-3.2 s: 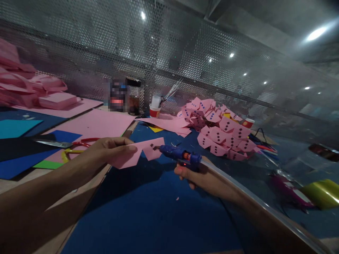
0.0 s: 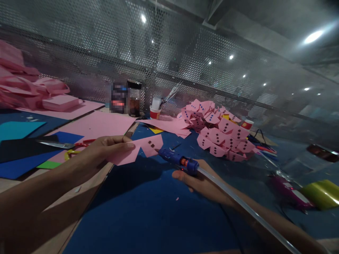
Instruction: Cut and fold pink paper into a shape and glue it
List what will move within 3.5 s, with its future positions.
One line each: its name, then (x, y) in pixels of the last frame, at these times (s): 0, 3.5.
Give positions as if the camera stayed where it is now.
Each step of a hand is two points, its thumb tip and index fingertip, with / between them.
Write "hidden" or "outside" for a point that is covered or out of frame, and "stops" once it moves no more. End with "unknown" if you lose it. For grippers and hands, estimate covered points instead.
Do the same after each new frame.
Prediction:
pink paper cutout with dark dots: (138, 148) (121, 126)
blue hot glue gun: (180, 161) (173, 156)
left hand: (136, 145)/(132, 151) (115, 137)/(119, 132)
right hand: (173, 179)/(185, 179) (168, 165)/(175, 173)

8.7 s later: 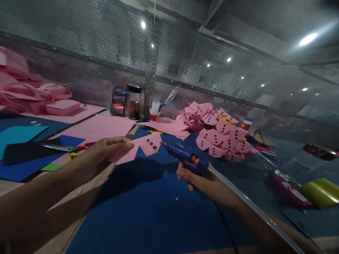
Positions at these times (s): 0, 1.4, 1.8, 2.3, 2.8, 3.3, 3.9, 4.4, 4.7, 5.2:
pink paper cutout with dark dots: (137, 147) (177, 159) (179, 147) (168, 157) (168, 157) (169, 157) (172, 154) (171, 153) (172, 152) (177, 148)
blue hot glue gun: (188, 157) (206, 144) (213, 141) (202, 148) (203, 148) (204, 147) (207, 145) (207, 145) (208, 145) (211, 143)
left hand: (137, 145)/(133, 151) (165, 144)/(159, 133) (177, 172)/(173, 171) (187, 182)/(179, 181) (185, 179)/(179, 180) (183, 179)/(177, 182) (182, 179)/(176, 186) (181, 174)/(176, 180) (180, 174)/(176, 180) (182, 179)/(177, 187)
right hand: (178, 171)/(179, 174) (198, 157)/(195, 158) (199, 150)/(199, 152) (191, 158)/(188, 160) (192, 158)/(189, 161) (193, 157)/(191, 159) (194, 156)/(195, 157) (194, 156)/(194, 158) (195, 157)/(194, 158) (200, 153)/(198, 153)

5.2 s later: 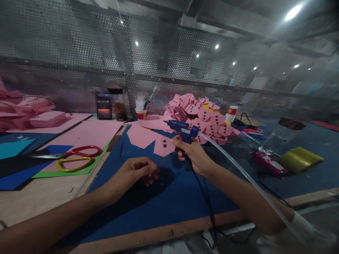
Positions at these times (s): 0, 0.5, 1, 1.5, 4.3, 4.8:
pink paper cutout with dark dots: (151, 139) (157, 132) (154, 138) (144, 156) hidden hidden
blue hot glue gun: (183, 130) (187, 127) (186, 128) (176, 136) (153, 142) (153, 141)
left hand: (159, 166)/(157, 174) (154, 175)/(155, 179) (150, 168)/(150, 169) (139, 144)/(141, 134) unknown
right hand: (172, 140)/(174, 141) (175, 136)/(177, 138) (173, 138)/(176, 140) (165, 149)/(168, 151) (146, 152)/(153, 157) (147, 151)/(154, 155)

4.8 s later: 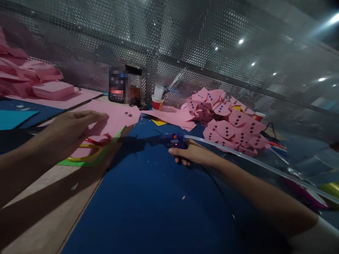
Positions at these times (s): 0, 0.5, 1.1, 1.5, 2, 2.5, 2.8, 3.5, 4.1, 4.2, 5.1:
pink paper cutout with dark dots: hidden hidden (115, 120) (116, 119) (115, 119) (116, 119) (115, 119) (116, 119) (115, 118) (115, 118) (127, 134)
blue hot glue gun: (175, 140) (175, 147) (150, 158) (151, 157) (151, 158) (160, 153) (161, 154) (151, 161) (151, 161) (151, 160) (190, 146)
right hand: (168, 151)/(174, 157) (167, 164)/(175, 169) (142, 178)/(153, 178) (143, 180)/(152, 177) (143, 179)/(153, 176) (151, 173)/(153, 169) (151, 172)/(153, 168) (142, 182)/(145, 171) (142, 178)/(146, 174) (143, 178)/(144, 169) (178, 168)/(185, 171)

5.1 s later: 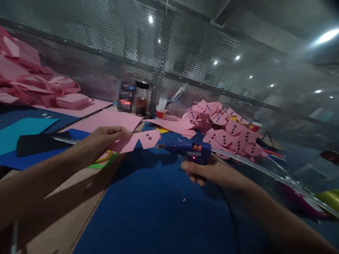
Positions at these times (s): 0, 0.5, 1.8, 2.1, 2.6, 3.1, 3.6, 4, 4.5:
pink paper cutout with dark dots: (137, 140) (141, 146) (142, 147) (142, 147) (142, 147) (142, 146) (141, 145) (139, 143) (139, 147)
blue hot glue gun: (191, 151) (190, 154) (188, 156) (187, 157) (190, 155) (187, 157) (197, 154) (215, 165) (207, 177)
left hand: (134, 134)/(131, 139) (139, 139)/(135, 144) (138, 139)/(134, 145) (138, 139)/(135, 144) (138, 139)/(135, 144) (139, 138)/(135, 144) (137, 139)/(135, 143) (134, 139)/(132, 139) (137, 142)/(135, 142)
right hand: (180, 169)/(186, 173) (181, 172)/(189, 177) (179, 174)/(188, 179) (177, 175)/(186, 179) (180, 174)/(187, 179) (178, 174)/(187, 180) (187, 173)/(192, 177) (212, 178)/(214, 172) (215, 187)/(208, 174)

